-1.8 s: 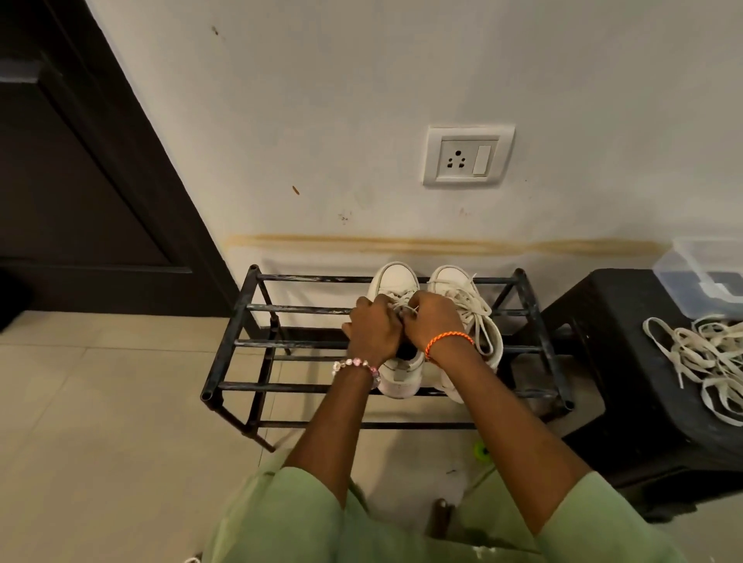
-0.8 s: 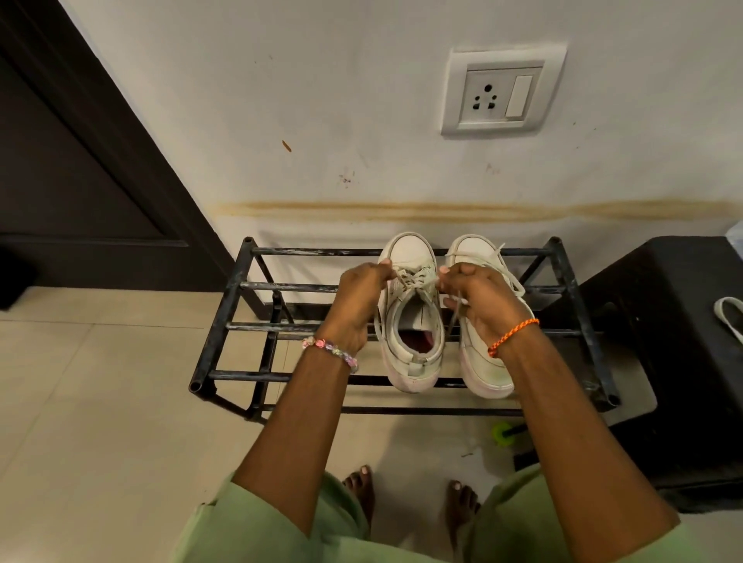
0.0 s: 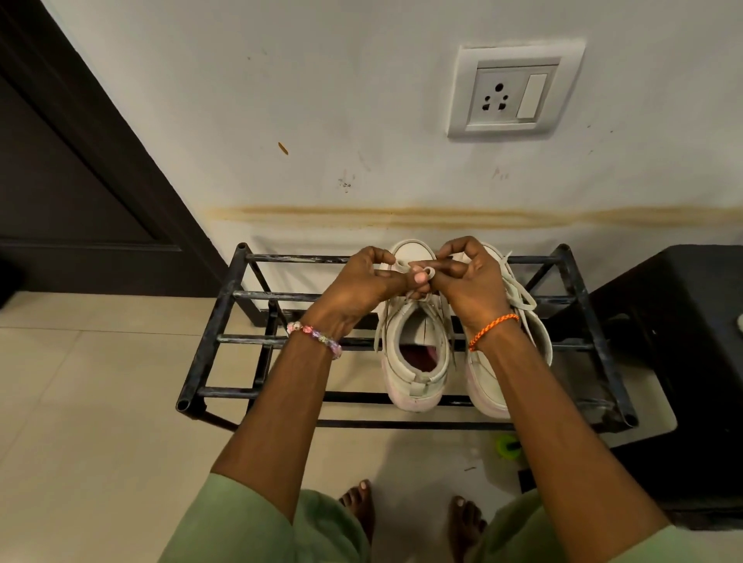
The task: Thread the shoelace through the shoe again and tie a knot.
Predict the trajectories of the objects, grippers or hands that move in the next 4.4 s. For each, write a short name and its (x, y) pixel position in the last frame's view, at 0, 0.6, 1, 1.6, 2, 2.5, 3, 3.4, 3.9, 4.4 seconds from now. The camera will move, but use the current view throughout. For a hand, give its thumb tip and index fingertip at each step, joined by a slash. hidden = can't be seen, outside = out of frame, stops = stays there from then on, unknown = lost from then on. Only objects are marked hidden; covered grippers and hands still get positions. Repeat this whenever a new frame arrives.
white shoelace: (414, 274) (414, 286) (420, 283) (405, 290) (409, 288) (411, 291) (413, 286) (411, 286) (412, 290) (419, 292)
left hand: (423, 278)/(405, 259) (416, 286)/(417, 269) (418, 277)/(418, 268) (402, 287)/(411, 295) (409, 276)/(411, 291) (401, 282)/(403, 295) (414, 276)/(409, 286) (408, 276)/(397, 300) (408, 286)/(405, 291) (410, 264)/(410, 272)
right hand: (420, 273)/(438, 253) (416, 277)/(417, 268) (420, 273)/(422, 269) (400, 292)/(423, 295) (409, 288)/(426, 294) (422, 294)/(422, 274) (418, 278)/(410, 279) (417, 283)/(420, 276) (402, 294)/(422, 296) (433, 313)/(444, 327)

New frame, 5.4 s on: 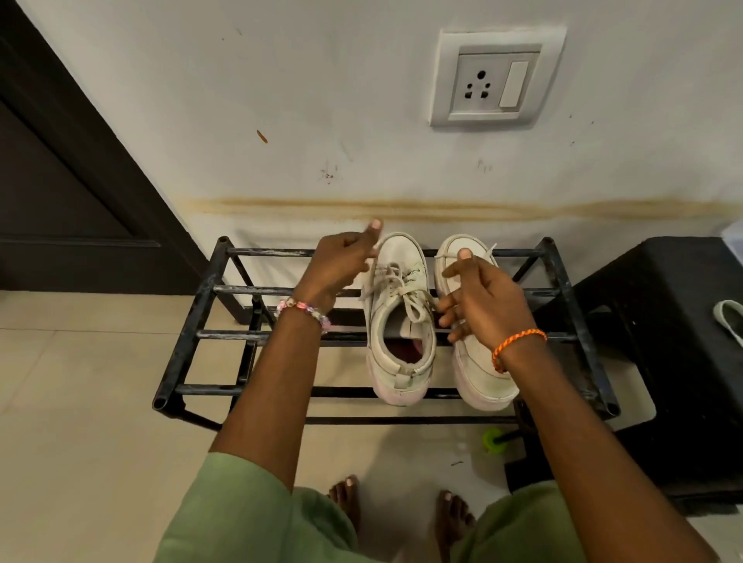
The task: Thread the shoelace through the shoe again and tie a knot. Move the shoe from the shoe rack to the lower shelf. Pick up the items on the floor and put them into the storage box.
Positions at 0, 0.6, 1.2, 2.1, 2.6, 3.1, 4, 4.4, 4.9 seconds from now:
white sneaker, left foot: (401, 319) (401, 319) (401, 319) (390, 353) (383, 460) (377, 402) (372, 357) (367, 345) (367, 345)
white sneaker, right foot: (478, 325) (478, 325) (478, 325) (491, 366) (500, 491) (437, 401) (419, 355) (415, 346) (415, 346)
white shoelace: (405, 289) (401, 284) (404, 289) hidden hidden hidden (372, 347) stops
left hand: (377, 220)/(379, 247) (369, 274)/(366, 255) (398, 272)/(390, 280) (449, 360)/(417, 354) (435, 498)/(394, 465) (398, 445)/(389, 427) (393, 423)/(374, 396) (375, 469)/(348, 417) (172, 506)/(148, 485)
right hand: (464, 251)/(443, 279) (436, 267)/(440, 257) (511, 266)/(503, 277) (469, 388)/(477, 311) (490, 527)/(491, 486) (424, 465)/(424, 442) (408, 424)/(418, 409) (403, 427)/(404, 432) (214, 441)/(221, 448)

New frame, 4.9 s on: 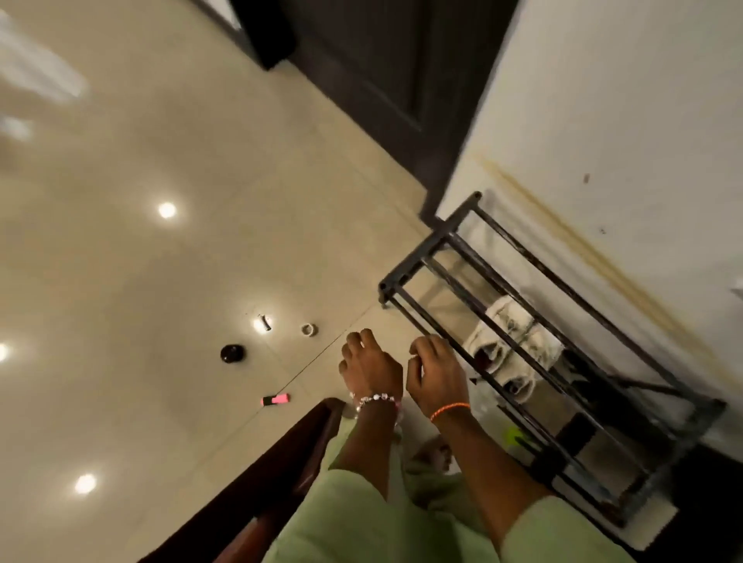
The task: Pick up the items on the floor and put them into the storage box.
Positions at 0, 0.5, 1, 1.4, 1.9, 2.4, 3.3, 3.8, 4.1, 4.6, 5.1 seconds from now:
pink and black highlighter: (275, 399) (275, 399) (275, 399) (272, 394) (261, 322) (350, 277) outside outside outside outside outside
white tape roll: (308, 330) (308, 330) (308, 330) (305, 329) (286, 299) (383, 257) outside outside outside outside outside
left hand: (375, 357)/(366, 333) (268, 365)/(260, 367) (355, 380)/(358, 376) (347, 379)/(345, 375) (259, 326)/(255, 328) (351, 293)/(349, 284) outside outside outside outside outside
right hand: (417, 358)/(413, 358) (290, 334)/(284, 329) (308, 340)/(291, 331) (307, 330)/(298, 328) (283, 309)/(280, 293) (370, 267)/(384, 245) outside outside outside outside outside

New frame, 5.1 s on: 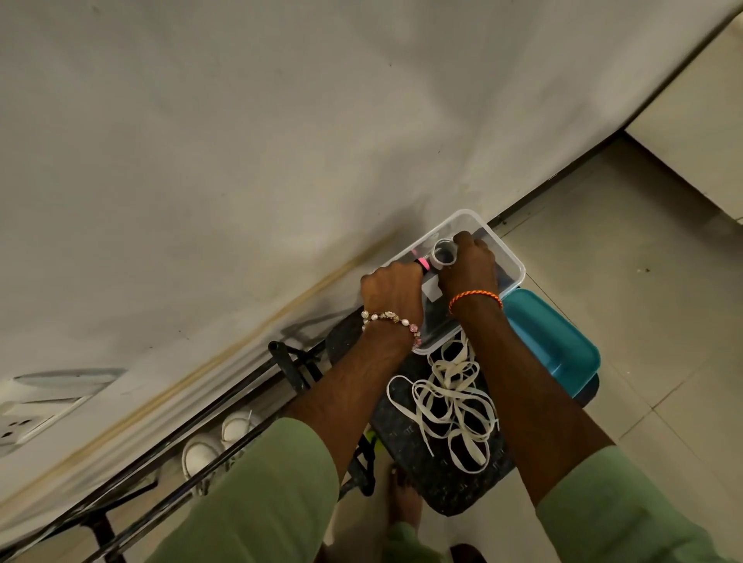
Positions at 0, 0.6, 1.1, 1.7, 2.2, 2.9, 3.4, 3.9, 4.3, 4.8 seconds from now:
pink and black highlighter: (418, 267) (405, 276) stops
small round black jar: outside outside outside outside outside outside outside outside (132, 535) (410, 327)
white battery with yellow end: outside outside outside outside outside outside outside outside (148, 496) (477, 313)
left hand: (414, 265)/(409, 266) (332, 363)/(336, 373) outside outside outside outside outside outside outside/(81, 524) (429, 358)/(394, 298)
right hand: (447, 269)/(455, 241) (423, 300)/(413, 306) outside outside outside outside outside outside (116, 534)/(135, 495) (470, 321)/(475, 306)

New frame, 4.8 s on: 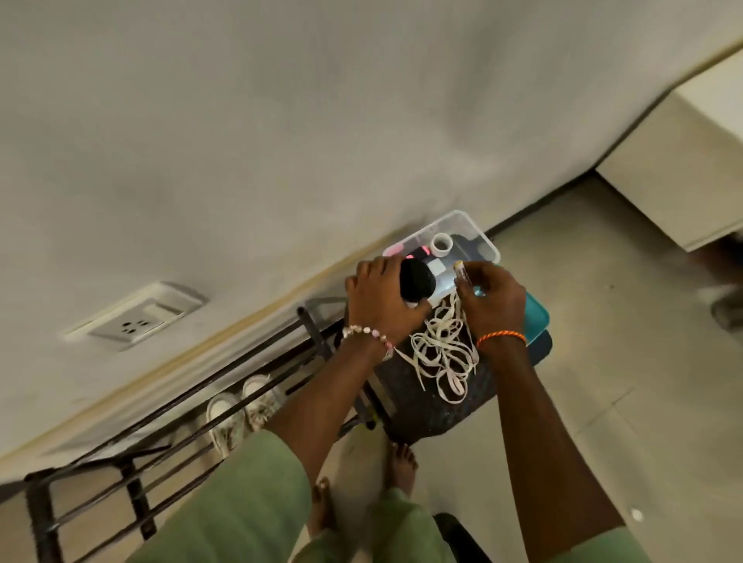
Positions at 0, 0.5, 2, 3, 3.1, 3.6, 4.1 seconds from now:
white battery with yellow end: (462, 274) (448, 256) (441, 269) stops
small clear plastic case: hidden hidden hidden (553, 523) (552, 520) (577, 502) (674, 454)
small translucent plastic piece: hidden hidden hidden hidden hidden (542, 475) (624, 427)
left hand: (428, 297)/(406, 258) (419, 289)/(409, 266) (577, 487)/(572, 484) (518, 495)/(535, 504) (517, 495)/(531, 503) (539, 475)/(546, 473) (619, 436)/(627, 423)
right hand: (457, 276)/(461, 267) (454, 259)/(454, 251) (599, 502)/(586, 497) (536, 521)/(560, 522) (540, 522)/(559, 521) (565, 504)/(582, 505) (651, 442)/(670, 447)

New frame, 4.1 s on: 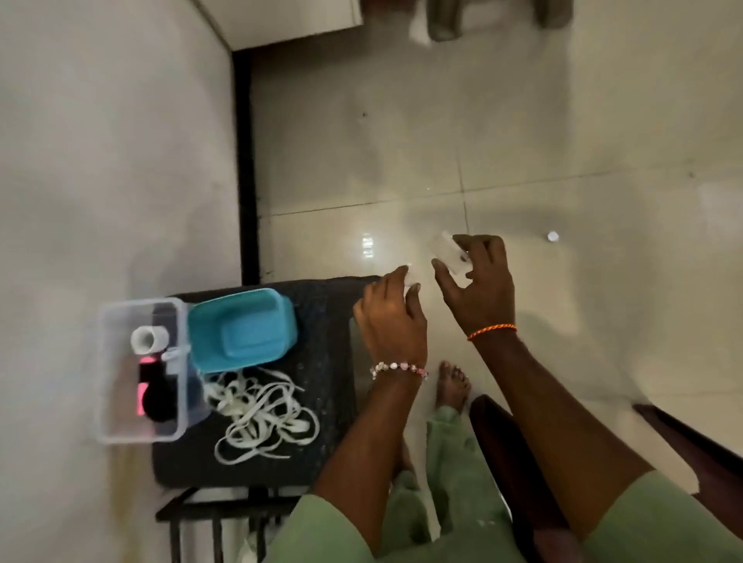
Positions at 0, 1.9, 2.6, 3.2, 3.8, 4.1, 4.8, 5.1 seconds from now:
small clear plastic case: (453, 252) (116, 358) (127, 348) stops
small white cap: (553, 236) (553, 236) (553, 236) (553, 236) (553, 236) (553, 236) (524, 253) (514, 273)
left hand: (417, 288)/(409, 271) (136, 388)/(133, 388) (271, 312)/(278, 325) (461, 298)/(463, 291) (477, 301)/(493, 287) (475, 295)/(489, 280) (469, 268)/(479, 262) (467, 270)/(475, 264)
right hand: (436, 262)/(452, 241) (111, 351)/(113, 331) (335, 286)/(340, 312) (524, 292)/(526, 299) (523, 260)/(538, 248) (523, 237)/(540, 222) (524, 254)/(526, 249) (512, 273)/(515, 266)

